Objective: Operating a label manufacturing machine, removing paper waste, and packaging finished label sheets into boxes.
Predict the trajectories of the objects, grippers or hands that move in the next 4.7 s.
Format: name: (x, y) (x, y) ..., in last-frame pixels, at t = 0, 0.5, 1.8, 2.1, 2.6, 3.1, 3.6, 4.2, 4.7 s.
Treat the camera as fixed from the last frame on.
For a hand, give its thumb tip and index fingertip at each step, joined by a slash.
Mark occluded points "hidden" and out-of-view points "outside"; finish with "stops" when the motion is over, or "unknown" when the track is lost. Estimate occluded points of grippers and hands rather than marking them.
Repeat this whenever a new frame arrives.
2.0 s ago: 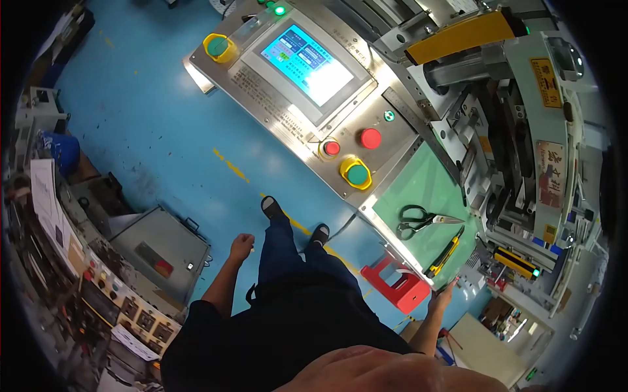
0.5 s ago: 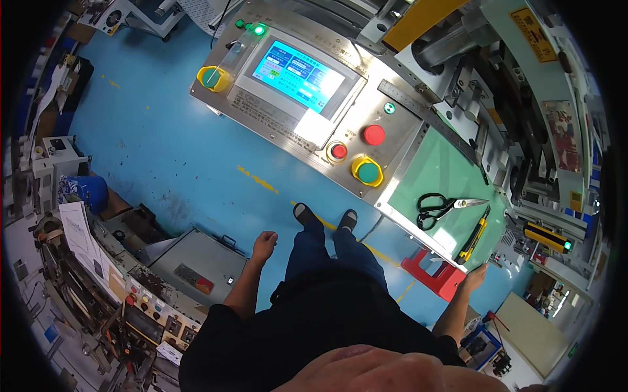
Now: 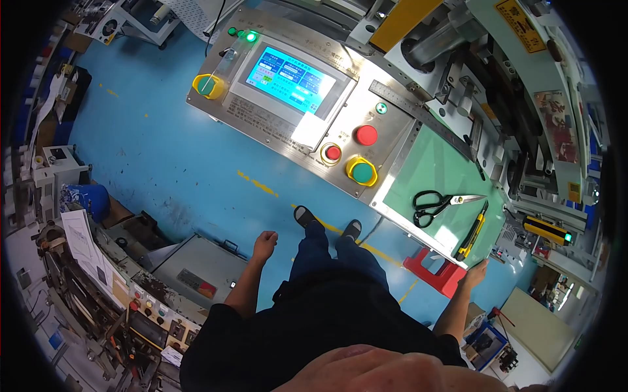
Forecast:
white paper waste strip: hidden hidden (498, 222) (498, 222) (498, 222) (504, 224) (508, 226) (516, 229) (510, 224)
left hand: (276, 234)/(275, 234) (286, 235)/(284, 234) (466, 254)/(483, 245) (465, 257)/(483, 245) (464, 261)/(479, 247) (451, 263)/(470, 251) (451, 257)/(485, 252) (455, 256)/(476, 247) (452, 255)/(480, 249)
right hand: (487, 259)/(481, 258) (484, 257)/(477, 257) (489, 267)/(484, 262) (497, 251)/(492, 246) (505, 227)/(502, 223) (506, 219)/(502, 216) (505, 220)/(501, 218) (503, 219)/(499, 219) (483, 227)/(479, 226)

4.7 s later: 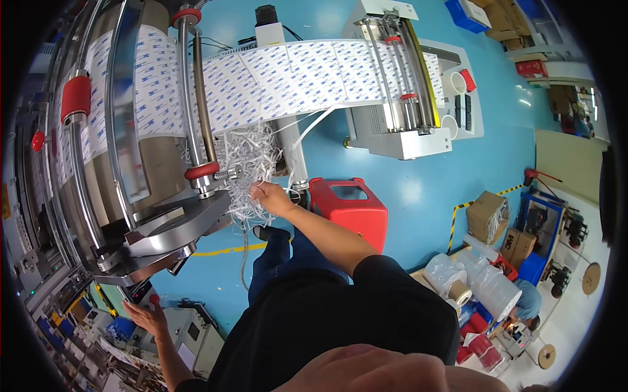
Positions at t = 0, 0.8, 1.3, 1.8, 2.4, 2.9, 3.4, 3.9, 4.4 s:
white paper waste strip: (300, 139) (292, 193) (264, 240) (295, 181) (269, 221) (214, 294) (188, 333) hidden hidden
left hand: (151, 298)/(126, 301) (154, 297)/(127, 297) (157, 297)/(135, 293) (153, 295)/(132, 293) (154, 297)/(132, 294) (158, 295)/(134, 292) (169, 310)/(147, 303) (113, 313)/(111, 312) (82, 289)/(79, 289)
right hand: (253, 191)/(251, 192) (276, 178)/(281, 169) (274, 192)/(282, 179) (325, 131)/(345, 125) (257, 196)/(255, 194) (253, 209)/(260, 202) (272, 229)/(283, 213) (241, 257)/(244, 250) (203, 303)/(203, 301)

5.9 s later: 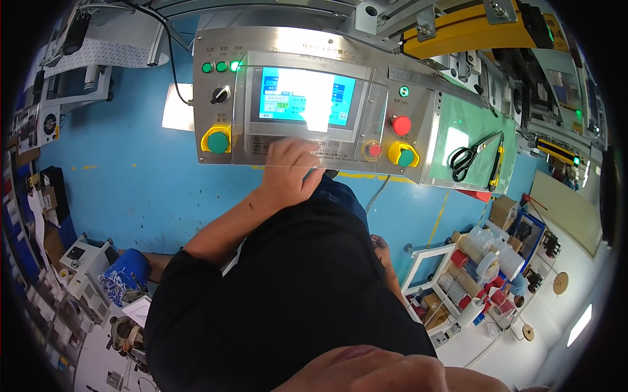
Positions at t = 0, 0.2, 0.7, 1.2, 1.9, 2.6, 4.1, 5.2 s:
left hand: (321, 169)/(316, 164) (326, 188)/(323, 184) (321, 172)/(319, 169) (312, 159)/(312, 156) (304, 134)/(297, 136) (306, 144)/(300, 144) stops
right hand: (370, 239)/(369, 236) (371, 241)/(371, 238) (374, 248)/(374, 243) (387, 297)/(375, 289) (384, 298)/(375, 292) (380, 300)/(374, 296) (383, 294)/(384, 291) (387, 291)/(386, 290)

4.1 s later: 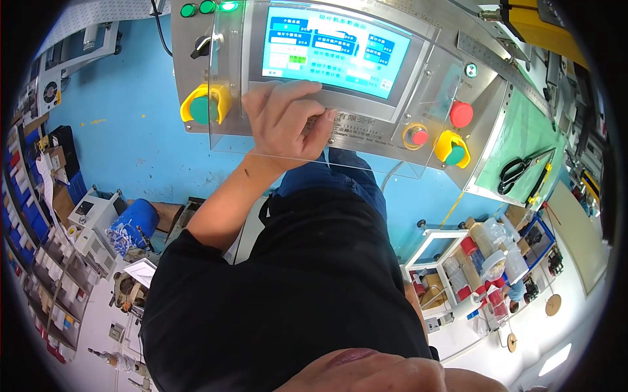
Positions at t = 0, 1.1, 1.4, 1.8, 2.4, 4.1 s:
clear plastic screen cover: (329, 80) (313, 70) (315, 68) (321, 68) (322, 63) (340, 71)
left hand: (329, 110)/(319, 112) (329, 109)/(321, 111) (330, 110)/(322, 111) (345, 103)/(332, 102) (331, 108)/(322, 109) (359, 144)/(352, 144)

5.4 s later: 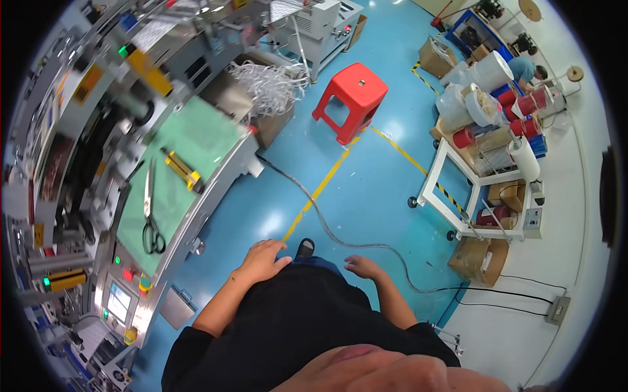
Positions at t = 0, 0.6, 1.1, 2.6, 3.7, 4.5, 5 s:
left hand: (287, 259)/(283, 248) (362, 115)/(357, 114) (357, 85)/(350, 88) (336, 12)/(337, 13) stops
right hand: (346, 267)/(347, 262) (405, 202)/(403, 205) (455, 135)/(453, 138) (323, 24)/(323, 26) (317, 17)/(316, 22) (314, 18)/(311, 20) (315, 9)/(314, 10)

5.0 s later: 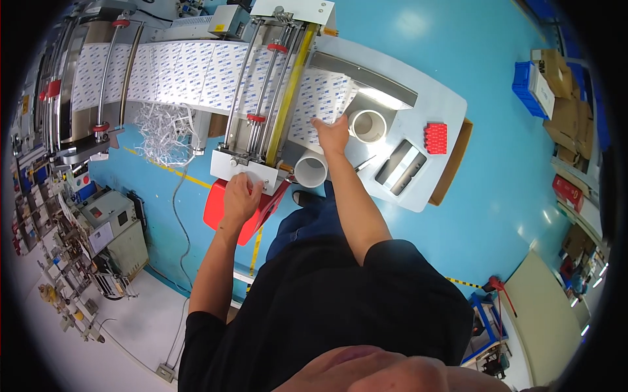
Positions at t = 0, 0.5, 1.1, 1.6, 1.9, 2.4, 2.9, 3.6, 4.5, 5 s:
thick stack of blue-printed label sheets: (320, 108) (281, 183) (229, 208) (231, 203) (232, 198) (231, 197) (239, 191) (241, 230) (223, 211) (227, 219)
thin bunch of blue-printed label sheets: hidden hidden (321, 108) (321, 108) (320, 108) (321, 109) (339, 120) (288, 172) (344, 120) (327, 112)
left hand: (260, 182)/(249, 187) (269, 183)/(280, 154) (205, 225)/(218, 202) (209, 222)/(223, 200) (210, 219)/(223, 197) (208, 215)/(221, 195) (220, 200)/(236, 180) (259, 203)/(263, 173) (218, 210)/(227, 187) (218, 224)/(226, 199)
right hand: (314, 121)/(331, 115) (311, 197)/(321, 163) (331, 132)/(330, 133) (330, 127)/(329, 127) (327, 128)/(327, 128) (325, 123)/(331, 121) (351, 156)/(355, 142) (326, 197)/(333, 181) (366, 142)/(365, 134) (338, 133)/(343, 127)

